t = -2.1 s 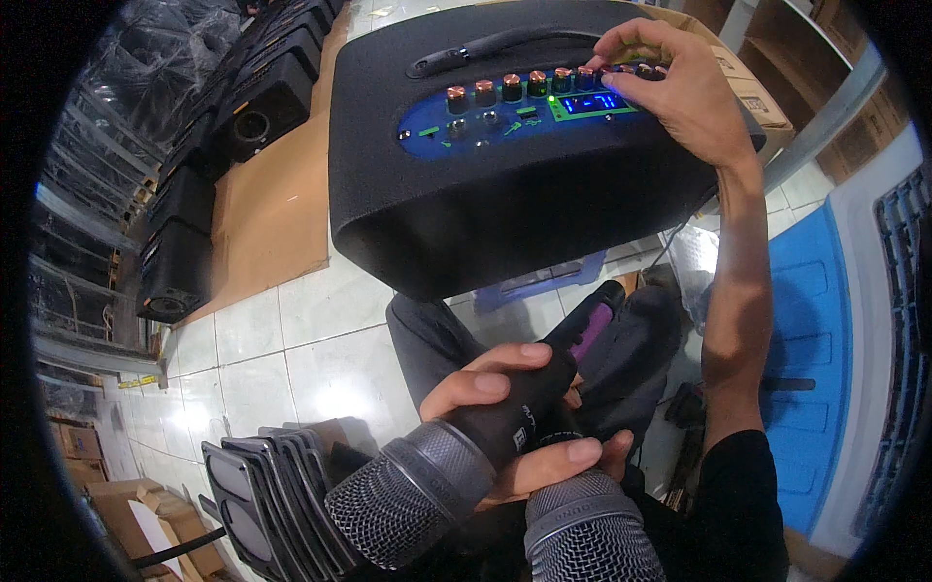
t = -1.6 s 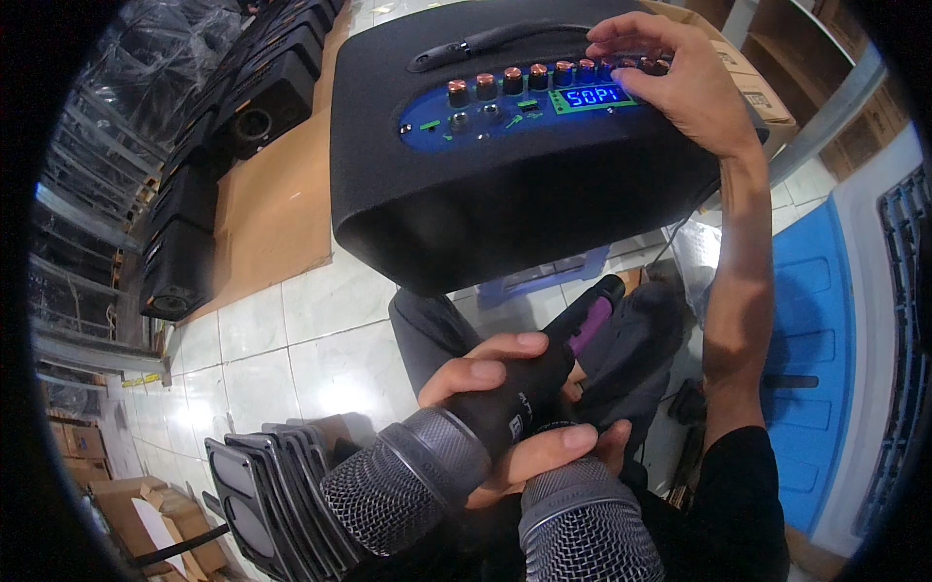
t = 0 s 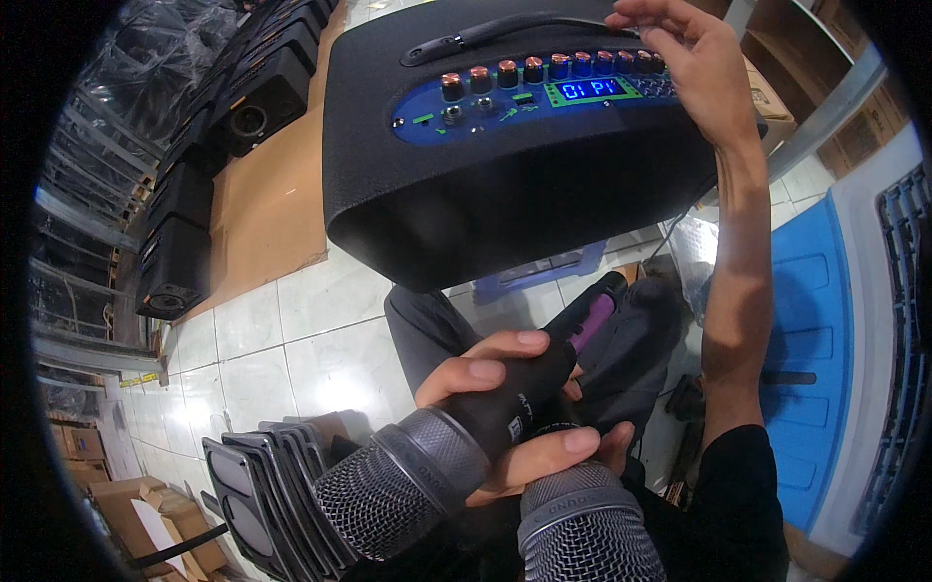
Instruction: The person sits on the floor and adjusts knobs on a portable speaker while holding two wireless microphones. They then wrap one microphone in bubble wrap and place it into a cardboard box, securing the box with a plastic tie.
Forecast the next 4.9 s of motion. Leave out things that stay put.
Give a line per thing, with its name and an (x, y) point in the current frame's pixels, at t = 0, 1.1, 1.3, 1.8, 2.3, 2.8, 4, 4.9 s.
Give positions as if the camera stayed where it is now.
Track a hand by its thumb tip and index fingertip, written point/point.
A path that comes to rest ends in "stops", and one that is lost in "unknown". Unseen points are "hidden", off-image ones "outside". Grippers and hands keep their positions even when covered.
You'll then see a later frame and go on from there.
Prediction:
black wireless microphone: (481, 420) (477, 416) (479, 413) (479, 415) (483, 412) (498, 411) (569, 450) (594, 425)
black wireless microphone: (565, 466) (564, 467) (565, 465) (565, 469) (566, 463) (582, 461) (632, 443) (641, 424)
left hand: (578, 471)/(502, 362) (572, 446)/(517, 360) (574, 453)/(522, 363) (586, 472)/(529, 371) (577, 465)/(507, 362) (588, 451)/(534, 348) (679, 402)/(602, 380) (665, 384)/(615, 392)
right hand: (646, 33)/(624, 19) (695, 45)/(689, 23) (683, 53)/(673, 30) (665, 60)/(657, 48) (668, 62)/(659, 40) (678, 70)/(677, 45) (672, 64)/(665, 39) (670, 63)/(664, 37)

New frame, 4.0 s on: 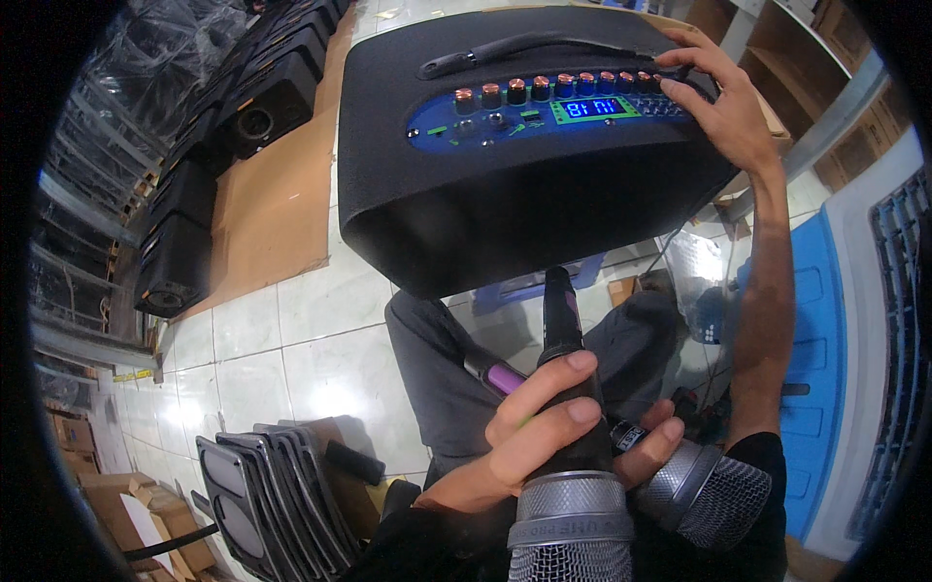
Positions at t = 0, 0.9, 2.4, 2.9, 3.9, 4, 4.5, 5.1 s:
black wireless microphone: (569, 451) (593, 428) (461, 425) (487, 421) (465, 427) (459, 426) (457, 434) (446, 435)
black wireless microphone: (629, 444) (637, 427) (544, 469) (571, 469) (557, 471) (552, 472) (552, 479) (537, 478)
purple battery: hidden hidden (570, 316) (598, 315) (582, 315) (575, 318) (578, 317) (560, 317)
left hand: (673, 407)/(601, 384) (660, 391)/(613, 393) (564, 466)/(486, 368) (583, 479)/(514, 374) (574, 485)/(496, 368) (573, 478)/(497, 358) (574, 493)/(490, 369) (549, 477)/(468, 373)
right hand: (670, 89)/(664, 64) (668, 87)/(663, 62) (675, 82)/(666, 59) (704, 61)/(686, 47) (621, 75)/(622, 56) (599, 70)/(600, 51) (604, 67)/(603, 50) (554, 77)/(537, 57)

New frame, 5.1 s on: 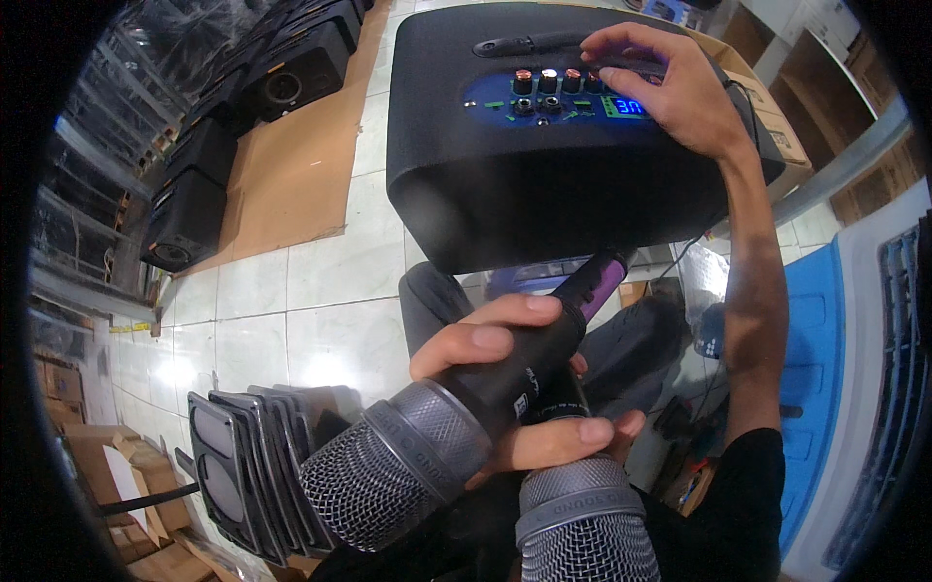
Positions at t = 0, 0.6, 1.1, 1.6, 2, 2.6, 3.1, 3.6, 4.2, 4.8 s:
black wireless microphone: (478, 397) (497, 378) (491, 387) (481, 394) (469, 394) (484, 392) (487, 388) (484, 387) (491, 380) (511, 374)
black wireless microphone: (565, 448) (584, 429) (575, 440) (568, 447) (557, 446) (570, 442) (572, 439) (569, 438) (574, 430) (594, 432)
left hand: (567, 453)/(520, 329) (590, 444)/(545, 319) (579, 451)/(536, 323) (568, 453)/(523, 331) (564, 450)/(512, 328) (568, 448)/(523, 325) (581, 443)/(548, 340) (586, 449)/(526, 330) (585, 445)/(529, 322) (595, 424)/(563, 319)
right hand: (605, 73)/(591, 52) (592, 84)/(576, 54) (589, 84)/(576, 44) (572, 81)/(565, 47) (556, 83)/(541, 61) (593, 57)/(573, 39) (582, 54)/(575, 40) (557, 82)/(548, 47) (612, 25)/(601, 17) (633, 15)/(625, 7)

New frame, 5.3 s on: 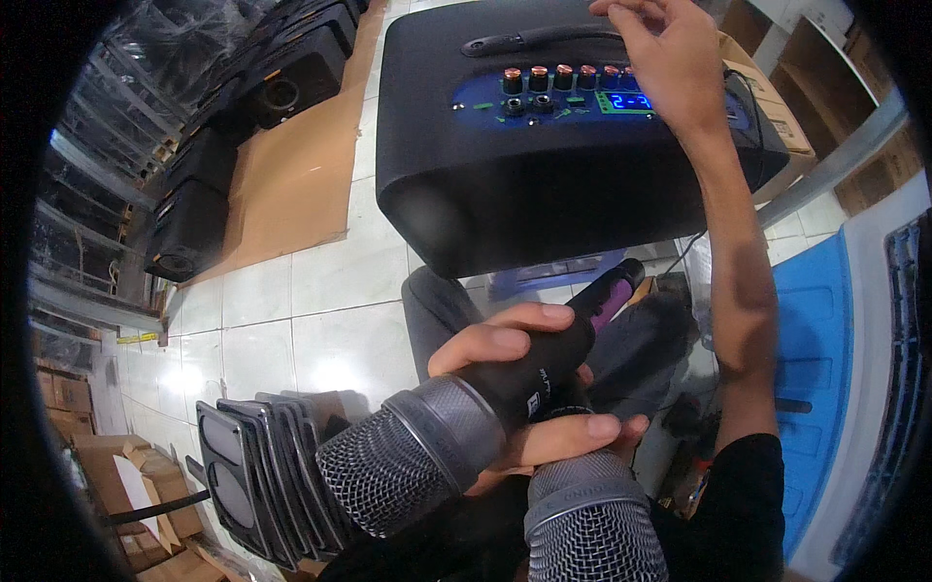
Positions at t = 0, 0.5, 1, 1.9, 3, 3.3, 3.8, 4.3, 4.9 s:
black wireless microphone: (492, 393) (501, 397) (617, 433) (622, 436) (644, 366) (651, 382) (637, 363) (568, 357) (563, 371)
black wireless microphone: (577, 451) (580, 453) (670, 435) (674, 439) (682, 463) (698, 443) (690, 442) (638, 458) (608, 486)
purple battery: (612, 304) (617, 303) hidden hidden hidden (741, 318) (740, 310) hidden hidden
left hand: (580, 457)/(549, 357) (596, 445)/(542, 335) (684, 409)/(659, 370) (698, 396)/(657, 381) (678, 461)/(721, 387) (697, 421)/(691, 321) (680, 437)/(697, 313) (657, 404)/(631, 325) (616, 437)/(631, 346)
right hand: (622, 6)/outside (630, 6)/outside (633, 5)/outside outside (739, 77)/(737, 74) (744, 81)/(743, 81) (742, 80)/(741, 77) (752, 100)/(751, 99) (763, 61)/(761, 50)

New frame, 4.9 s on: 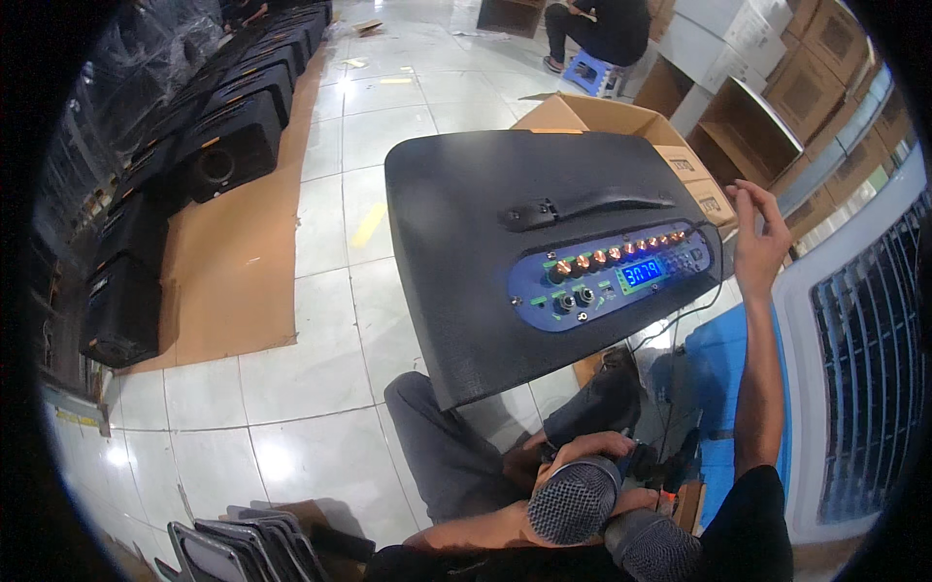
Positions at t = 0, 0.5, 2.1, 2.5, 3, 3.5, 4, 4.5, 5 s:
black wireless microphone: (590, 480) (601, 464) (528, 471) (586, 478) (553, 469) (497, 465) (507, 469) (512, 503) (504, 494)
black wireless microphone: (645, 541) (617, 505) (523, 498) (570, 495) (537, 483) (521, 499) (520, 499) (490, 503) (471, 515)
purple battery: hidden hidden (552, 508) (598, 522) (586, 499) (548, 508) (555, 522) (622, 516) (566, 520)
left hand: (637, 511)/(640, 455) (587, 517)/(610, 485) (549, 512)/(527, 475) (584, 501)/(573, 464) (556, 496)/(541, 467) (545, 501)/(535, 487) (545, 508)/(537, 488) (506, 506)/(501, 487) (456, 506)/(477, 504)
right hand: (729, 202)/(728, 189) (560, 274)/(570, 257) (597, 429)/(592, 425) (578, 435)/(570, 432) (589, 522)/(590, 497) (544, 525)/(555, 514) (563, 543)/(572, 528) (611, 526)/(599, 519) (548, 527)/(538, 524)

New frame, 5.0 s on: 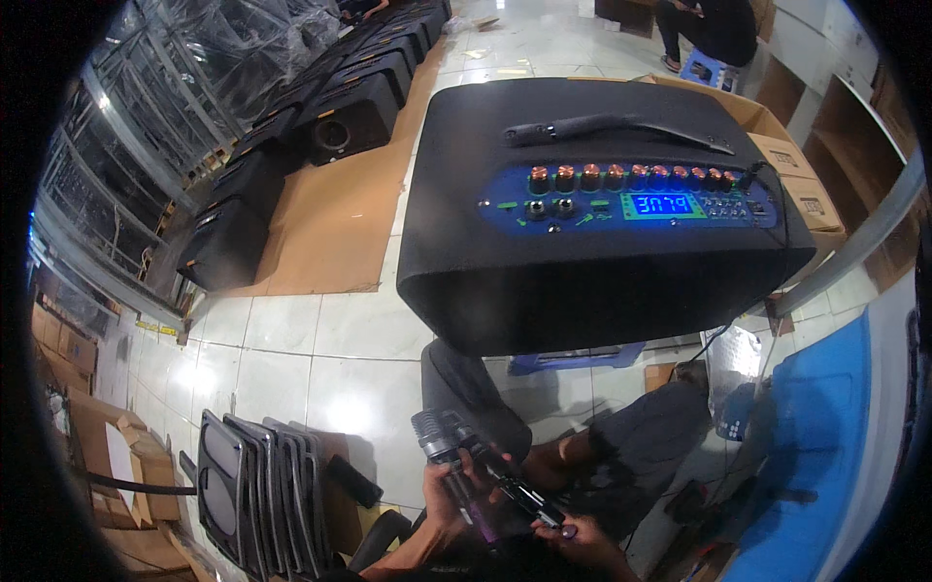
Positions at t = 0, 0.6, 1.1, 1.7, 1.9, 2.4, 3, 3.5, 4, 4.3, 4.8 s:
black wireless microphone: (498, 470) (479, 456) (472, 462) (459, 462) (453, 456) (464, 460) (518, 470) (524, 472) (538, 473) (533, 464) (524, 452)
black wireless microphone: (454, 477) (454, 475) (456, 495) (441, 490) (418, 482) (429, 484) (481, 484) (489, 487) (502, 491) (505, 484) (502, 472)
purple battery: (568, 533) (514, 532) (514, 538) (537, 532) (546, 530) (569, 523) (677, 559) hidden hidden hidden hidden
purple battery: (481, 524) (492, 524) (489, 531) (485, 539) (491, 550) (550, 536) (660, 559) hidden hidden hidden hidden
left hand: (442, 461)/(467, 470) (446, 475)/(470, 450) (462, 501)/(473, 475) (429, 478)/(446, 472) (397, 459)/(423, 470) (419, 469)/(439, 477) (475, 473)/(488, 488) (484, 483)/(493, 493) (497, 490)/(517, 495) (509, 498)/(539, 481) (510, 479)/(538, 452)
right hand: (543, 532)/(538, 526) (482, 535)/(499, 515) (483, 547)/(506, 539) (492, 561)/(495, 546) (511, 568)/(503, 553) (551, 545)/(544, 540) (670, 547)/(661, 551) (677, 580)/outside (677, 551)/(689, 546) (692, 552)/(707, 543) (733, 562)/(754, 553)

